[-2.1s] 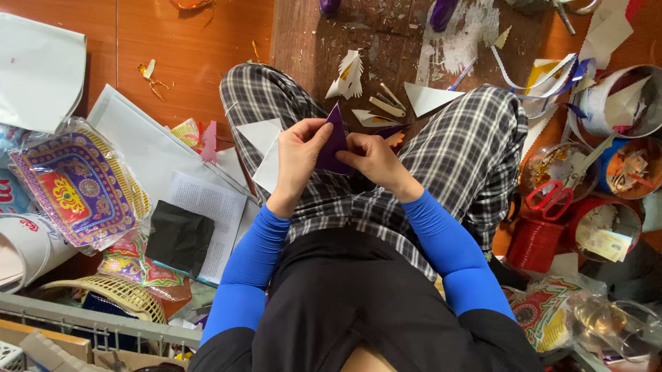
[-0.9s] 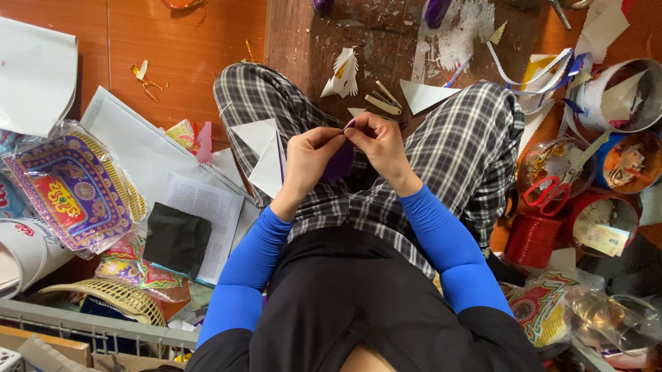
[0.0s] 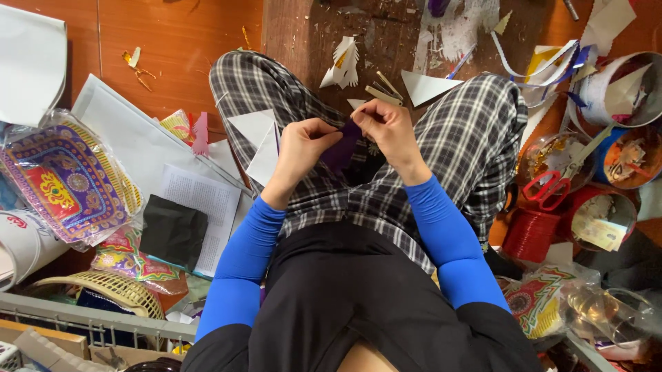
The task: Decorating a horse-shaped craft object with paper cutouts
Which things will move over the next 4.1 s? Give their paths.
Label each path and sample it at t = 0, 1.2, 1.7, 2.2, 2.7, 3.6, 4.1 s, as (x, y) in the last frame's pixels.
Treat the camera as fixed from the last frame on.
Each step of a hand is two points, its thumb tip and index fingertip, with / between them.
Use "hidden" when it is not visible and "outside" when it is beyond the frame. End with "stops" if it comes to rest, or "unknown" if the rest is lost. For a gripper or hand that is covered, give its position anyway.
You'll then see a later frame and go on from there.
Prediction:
purple and white paper triangle: (340, 148) (331, 159) (341, 141) (346, 136) (355, 128) (370, 112) (399, 89)
left hand: (337, 138)/(335, 133) (319, 178)/(340, 135) (349, 149)/(343, 156) (345, 143)/(348, 152) (348, 143)/(346, 142) (310, 126)/(311, 116) (270, 158)/(262, 154)
right hand: (352, 114)/(354, 115) (360, 142)/(356, 148) (346, 131)/(343, 126) (349, 123)/(349, 122) (343, 124)/(345, 126) (390, 84)/(389, 88) (380, 101)/(381, 88)

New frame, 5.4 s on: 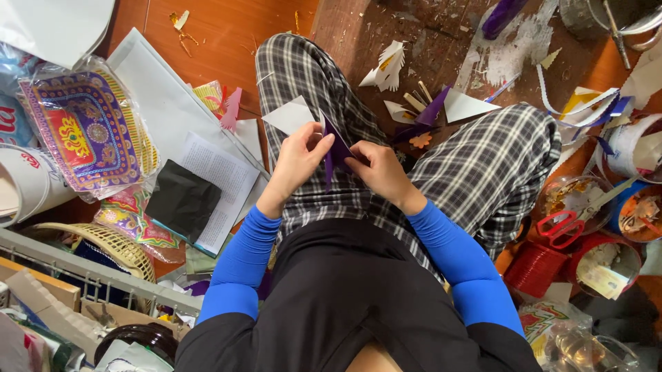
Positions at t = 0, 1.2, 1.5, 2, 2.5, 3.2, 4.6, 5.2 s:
purple and white paper triangle: (334, 147) (333, 145) (302, 133) (263, 152) (246, 167) (333, 142) (300, 135) (337, 155)
purple and white paper triangle: (289, 115) (289, 115) (289, 115) (289, 115) (289, 115) (343, 66) (332, 75) hidden
left hand: (333, 137)/(328, 133) (331, 143)/(339, 135) (287, 136)/(284, 143) (254, 140)/(258, 145) (246, 161)/(228, 129) (338, 104)/(351, 98) (261, 127)/(256, 123) (328, 96)/(340, 78)
right hand: (345, 161)/(347, 162) (332, 164)/(342, 128) (360, 144)/(357, 120) (320, 122)/(303, 124) (328, 129)/(292, 130) (355, 113)/(350, 111) (334, 129)/(330, 93) (352, 126)/(343, 117)

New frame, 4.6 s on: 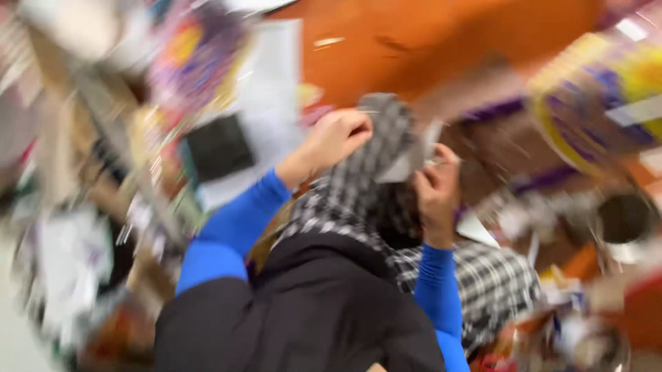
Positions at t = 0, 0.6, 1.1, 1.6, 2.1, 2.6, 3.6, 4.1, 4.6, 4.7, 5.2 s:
purple and white paper triangle: (405, 163) (424, 189) (428, 180) (408, 209) (394, 194) (403, 175) (408, 179) (405, 192) (405, 197) (400, 198) (400, 200)
left hand: (370, 139)/(367, 134) (455, 151)/(467, 146) (455, 146)/(465, 150) (426, 173)/(427, 177) (416, 175)/(421, 179) (414, 145)/(411, 159) (417, 168)/(414, 162) (390, 178)/(413, 180) (412, 176)/(415, 187) (418, 184)/(427, 183) (421, 185)/(424, 184)
right hand: (410, 178)/(429, 152) (425, 184)/(425, 174) (432, 184)/(435, 177) (426, 189)/(422, 176) (415, 193)/(420, 190) (434, 180)/(438, 178) (440, 185)/(444, 185) (448, 196)/(446, 197) (444, 197)/(439, 199) (439, 198)/(433, 198) (432, 181)/(431, 179)

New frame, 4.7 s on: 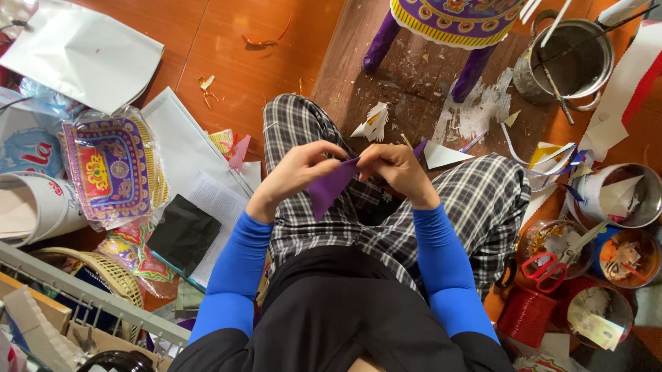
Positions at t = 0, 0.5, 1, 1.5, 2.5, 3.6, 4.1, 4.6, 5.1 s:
purple and white paper triangle: (330, 186) (340, 183) (341, 184) (342, 182) (337, 160) (354, 151) (357, 151) (352, 148) (371, 165)
left hand: (332, 166)/(343, 158) (348, 159)/(350, 156) (349, 155)/(354, 151) (347, 156)/(348, 153) (326, 161)/(337, 144) (356, 158)/(353, 171) (357, 160)/(353, 177) (347, 156)/(353, 154) (357, 180)/(356, 175)
right hand: (368, 160)/(359, 166) (355, 149)/(355, 147) (356, 144)/(356, 144) (353, 148)/(355, 150) (365, 149)/(366, 143) (362, 140)/(359, 138) (366, 137)/(363, 141) (352, 147)/(356, 152) (392, 126)/(392, 130)

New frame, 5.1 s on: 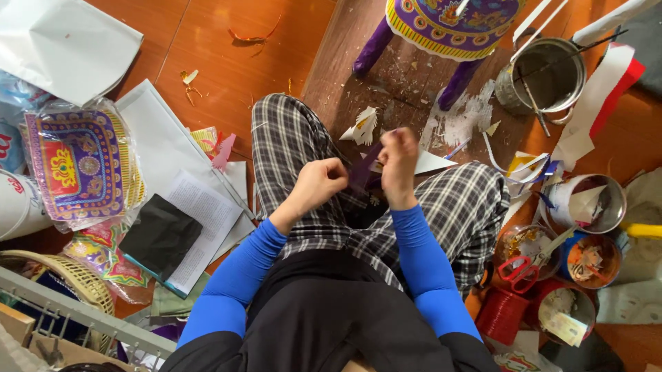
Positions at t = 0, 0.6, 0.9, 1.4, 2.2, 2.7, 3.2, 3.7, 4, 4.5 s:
purple and white paper triangle: (363, 170) (343, 130) (338, 132) (333, 137) (342, 150) (331, 145) (345, 172) (349, 169) (354, 182) (351, 155)
purple and white paper triangle: hidden hidden hidden hidden (350, 142) (379, 148) (372, 157) stops
left hand: (347, 184)/(347, 179) (339, 140)/(341, 135) (338, 139)/(339, 133) (344, 143)/(341, 137) (348, 158)/(347, 147) (327, 154)/(312, 135) (343, 181)/(348, 162) (338, 165)/(341, 165) (345, 174)/(347, 175) (346, 176)/(352, 160)
right hand: (386, 133)/(385, 137) (342, 161)/(345, 156) (349, 157)/(350, 155) (344, 162)/(342, 139) (359, 159)/(362, 151) (393, 155)/(392, 152) (353, 173)/(355, 168) (378, 165)/(373, 163) (366, 177)/(362, 178) (346, 183)/(345, 183)

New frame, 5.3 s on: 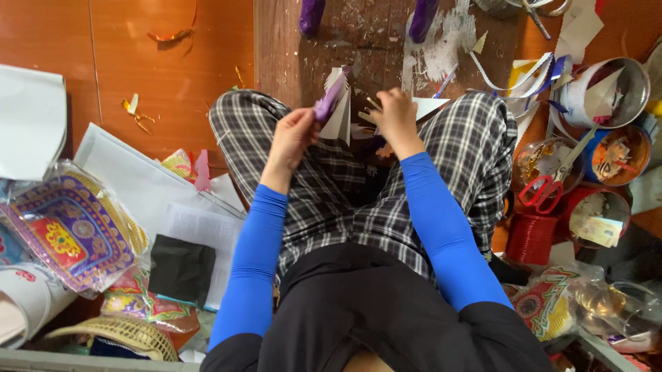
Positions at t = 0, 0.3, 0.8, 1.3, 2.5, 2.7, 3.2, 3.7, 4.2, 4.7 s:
purple and white paper triangle: (329, 101) (336, 97) (353, 104) (361, 100) (300, 83) (299, 83) (301, 65) (310, 80) stops
purple and white paper triangle: (339, 121) (339, 121) (339, 121) (339, 121) (339, 121) (339, 121) (339, 121) (342, 120) (335, 130) (337, 135)
white and gold paper cutouts: (335, 79) (335, 79) (335, 79) (335, 79) (350, 95) (366, 92) (606, 88) (553, 93) stops
small wooden sticks: (369, 111) (364, 103) hidden hidden (394, 99) stops
left hand: (310, 110)/(316, 110) (316, 111)/(321, 109) (327, 116)/(330, 111) (329, 114)/(332, 106) (281, 98)/(284, 94) (279, 97)/(282, 94) (283, 81)/(283, 73) (336, 128)/(315, 126) (346, 157)/(339, 123) (335, 146)/(328, 135)
right hand: (369, 114)/(378, 98) (362, 103)/(374, 104) (331, 124)/(344, 128) (337, 113)/(345, 122) (329, 119)/(325, 118) (350, 109)/(345, 108) (532, 84)/(560, 64) (356, 142)/(347, 130) (343, 132)/(345, 121) (347, 131)/(354, 134)

